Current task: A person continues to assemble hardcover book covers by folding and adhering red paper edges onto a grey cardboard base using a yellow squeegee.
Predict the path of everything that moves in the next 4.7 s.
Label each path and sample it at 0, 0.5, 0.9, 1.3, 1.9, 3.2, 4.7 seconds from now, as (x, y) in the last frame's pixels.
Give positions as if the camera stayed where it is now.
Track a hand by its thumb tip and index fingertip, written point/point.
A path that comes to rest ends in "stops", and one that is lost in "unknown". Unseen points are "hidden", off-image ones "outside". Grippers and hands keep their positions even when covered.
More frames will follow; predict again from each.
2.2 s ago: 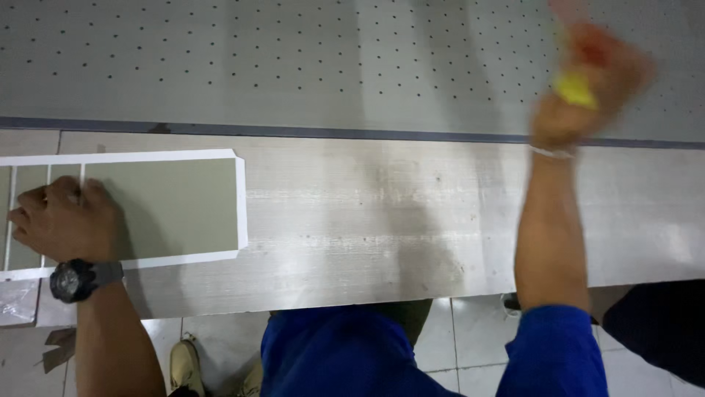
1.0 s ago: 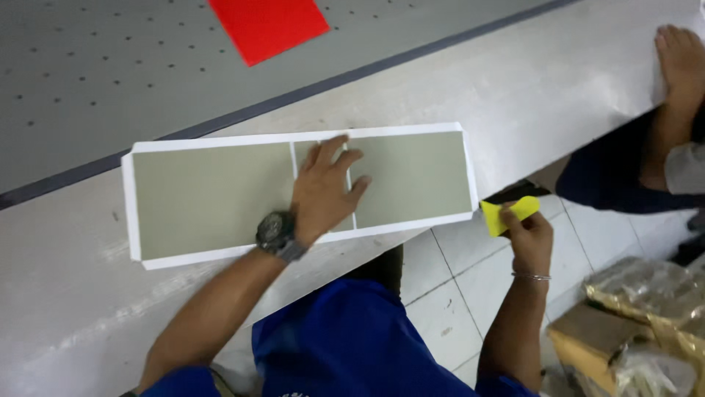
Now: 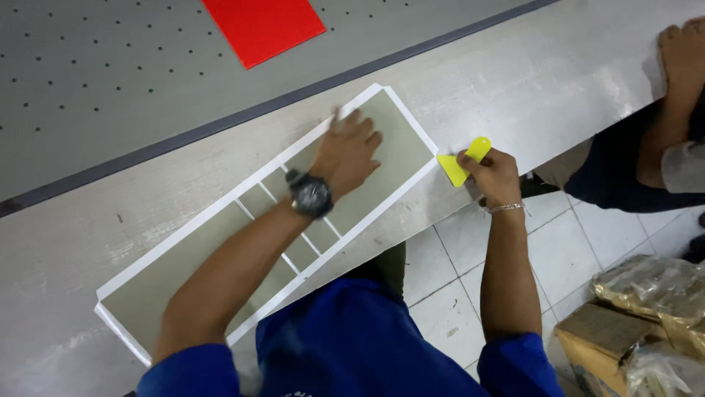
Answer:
yellow plastic squeegee: (463, 162) (448, 128) (430, 118) (396, 157) (424, 131) (412, 110) (400, 141)
grey cardboard cover with red paper: (270, 230) (273, 230) (274, 226) (274, 231) (276, 224) (234, 227) (228, 223)
left hand: (380, 161)/(379, 135) (385, 143)/(385, 135) (390, 128)/(418, 99) (391, 119)/(400, 121) (363, 86)/(371, 79) (340, 189)/(314, 140) (317, 204)/(307, 167)
right hand: (459, 158)/(464, 155) (441, 134)/(444, 133) (423, 126)/(432, 131) (395, 164)/(390, 155) (425, 132)/(409, 127) (407, 121)/(405, 109) (397, 142)/(389, 139)

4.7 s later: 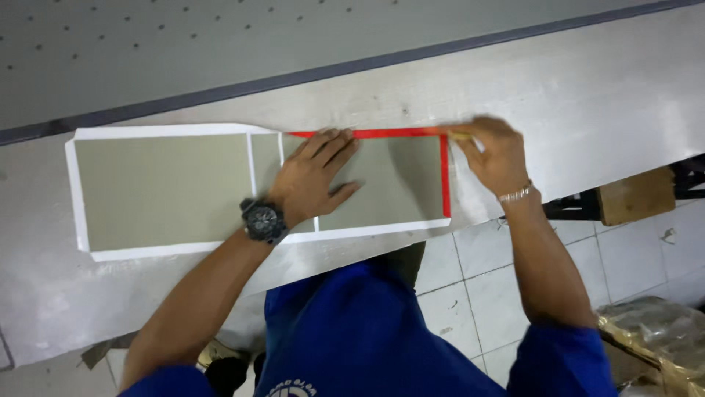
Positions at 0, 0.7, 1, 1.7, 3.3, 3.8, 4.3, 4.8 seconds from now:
yellow plastic squeegee: (458, 136) (459, 189) (553, 123) (459, 161) (503, 129) (524, 116) (502, 105) (477, 93)
grey cardboard cover with red paper: (268, 185) (270, 195) (362, 178) (401, 167) (413, 168) (448, 143) (436, 149) (419, 157)
grey cardboard cover with red paper: hidden hidden hidden hidden outside outside outside (34, 229)
left hand: (360, 184)/(357, 144) (285, 178)/(264, 133) (379, 163)/(357, 119) (412, 150)/(403, 117) outside (66, 61)/outside (4, 235)/outside (341, 151)/(320, 94)
right hand: (455, 137)/(447, 131) (455, 192)/(455, 186) (546, 124)/(553, 117) (473, 170)/(454, 160) (501, 128)/(504, 125) (534, 113)/(528, 107) unknown

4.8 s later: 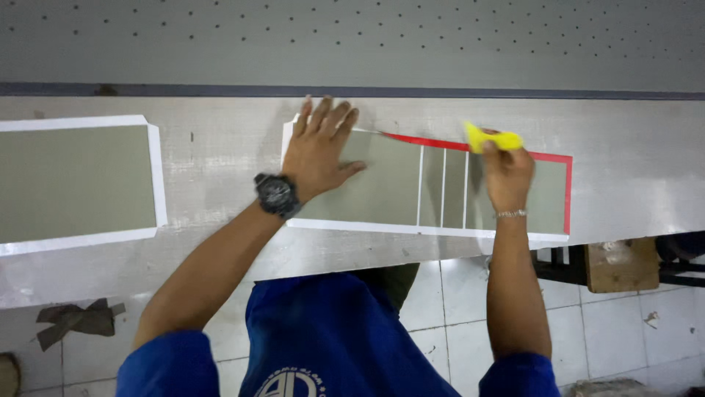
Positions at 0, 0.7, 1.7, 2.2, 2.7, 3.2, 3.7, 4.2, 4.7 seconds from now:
yellow plastic squeegee: (491, 139) (406, 144) (299, 136) (597, 166) (615, 245) (604, 223) (477, 249) (584, 248) (527, 219)
grey cardboard cover with red paper: (432, 185) (426, 183) (429, 185) (432, 186) (430, 205) (376, 141) (408, 193) (394, 200) (342, 201)
left hand: (361, 168)/(353, 114) (350, 170)/(347, 139) (322, 221)/(317, 198) (362, 181)/(348, 167) (453, 186)/(432, 150) (354, 168)/(349, 167) (442, 237)/(453, 221) (433, 211)/(447, 187) (472, 178)/(492, 158)
right hand: (483, 146)/(487, 138) (409, 150)/(395, 146) (303, 145)/(300, 141) (603, 175)/(602, 168) (620, 236)/(623, 238) (605, 222)/(603, 216) (472, 247)/(480, 244) (581, 247)/(582, 247) (529, 219)/(532, 218)

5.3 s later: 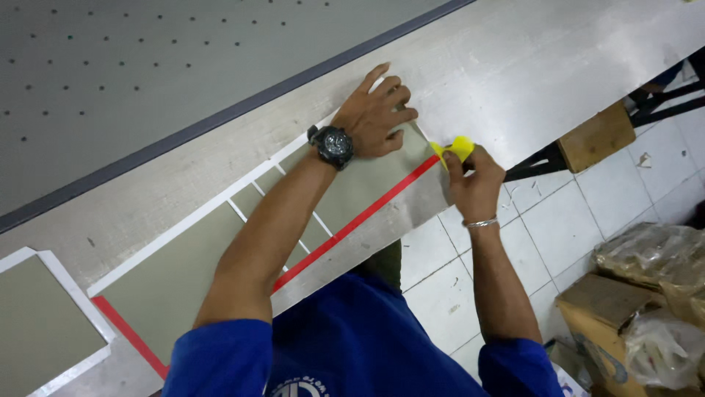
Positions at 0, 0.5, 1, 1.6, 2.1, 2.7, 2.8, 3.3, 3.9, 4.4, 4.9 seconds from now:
yellow plastic squeegee: (454, 149) (408, 150) (410, 82) (459, 170) (381, 63) (416, 134) (424, 128) (337, 137) (380, 95) (409, 137) (289, 157)
grey cardboard cover with red paper: (270, 228) (266, 224) (268, 225) (262, 230) (265, 228) (278, 199) (275, 202) (279, 201) (316, 187) stops
left hand: (401, 133)/(416, 116) (397, 115)/(404, 118) (359, 80)/(376, 66) (361, 92)/(363, 60) (342, 167)/(299, 133) (363, 158)/(342, 125) (359, 170)/(339, 129) (342, 181)/(329, 143) (318, 181)/(284, 138) (312, 189)/(290, 150) (304, 200)/(287, 159)
right hand: (449, 154)/(454, 157) (415, 163)/(406, 146) (409, 86)/(398, 84) (456, 170)/(454, 167) (379, 82)/(375, 72) (425, 141)/(409, 136) (436, 125)/(425, 121) (353, 153)/(345, 140) (376, 100)/(373, 91) (411, 133)/(396, 131) (308, 167)/(299, 156)

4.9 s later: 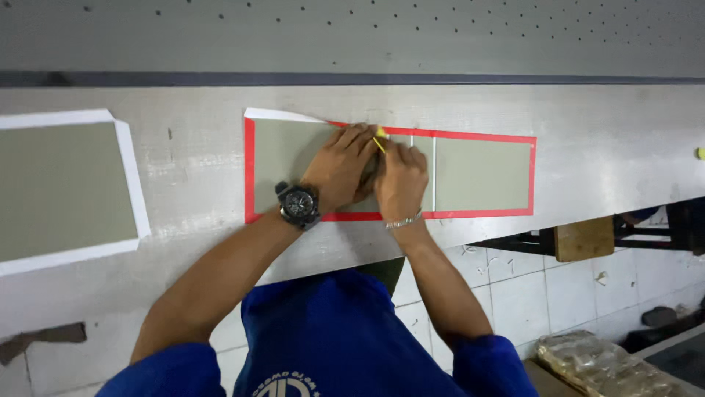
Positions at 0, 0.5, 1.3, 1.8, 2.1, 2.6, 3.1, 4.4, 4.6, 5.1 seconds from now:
yellow plastic squeegee: (380, 139) (483, 136) (486, 131) (382, 149) (394, 142) (333, 137) (331, 125) (463, 53) (482, 43) (400, 181)
grey cardboard cover with red paper: (397, 172) (402, 177) (400, 182) (418, 193) (416, 197) (399, 223) (444, 208) outside outside outside
grey cardboard cover with red paper: (57, 189) (57, 189) (57, 189) (57, 189) (57, 189) (57, 189) (57, 189) outside outside (286, 192)
left hand: (377, 181)/(377, 141) (332, 166)/(314, 116) (336, 156)/(315, 118) (360, 161)/(345, 134) (342, 175)/(340, 138) (261, 137)/(266, 115) (284, 143)/(287, 121) outside outside (330, 201)/(310, 179)
right hand: (392, 155)/(389, 142) (475, 140)/(477, 131) (480, 125)/(483, 124) (390, 156)/(372, 152) (398, 148)/(388, 141) (342, 138)/(324, 133) (327, 133)/(329, 127) unknown

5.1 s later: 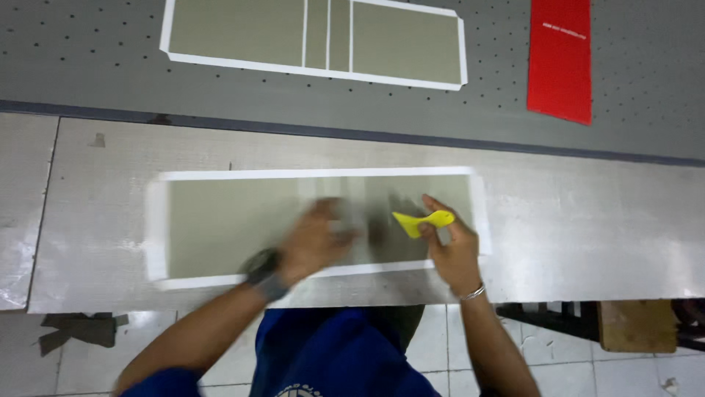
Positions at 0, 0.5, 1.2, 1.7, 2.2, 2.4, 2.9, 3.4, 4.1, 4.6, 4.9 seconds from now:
yellow plastic squeegee: (422, 222) (542, 245) (576, 247) (484, 232) (587, 302) (574, 290) (577, 218) (541, 229) (536, 249) (562, 207) (524, 183)
grey cardboard cover with red paper: (319, 224) (485, 237) (524, 241) (425, 226) (414, 226) (407, 225) (407, 229) (400, 232) (394, 234) (400, 229) (406, 221)
grey cardboard cover with red paper: (316, 35) (365, 40) outside (77, 194) (168, 207) stops
left hand: (355, 229)/(342, 210) (379, 78)/(360, 42) (8, 188)/outside unknown
right hand: (426, 221)/(432, 198) (539, 244)/(540, 232) (572, 244)/(569, 246) (484, 235)/(476, 223) (584, 294)/(588, 295) (575, 285)/(578, 290) (565, 217)/(566, 219) (540, 236)/(542, 233) (540, 256)/(540, 254) (553, 215)/(549, 212) (522, 194)/(524, 190)

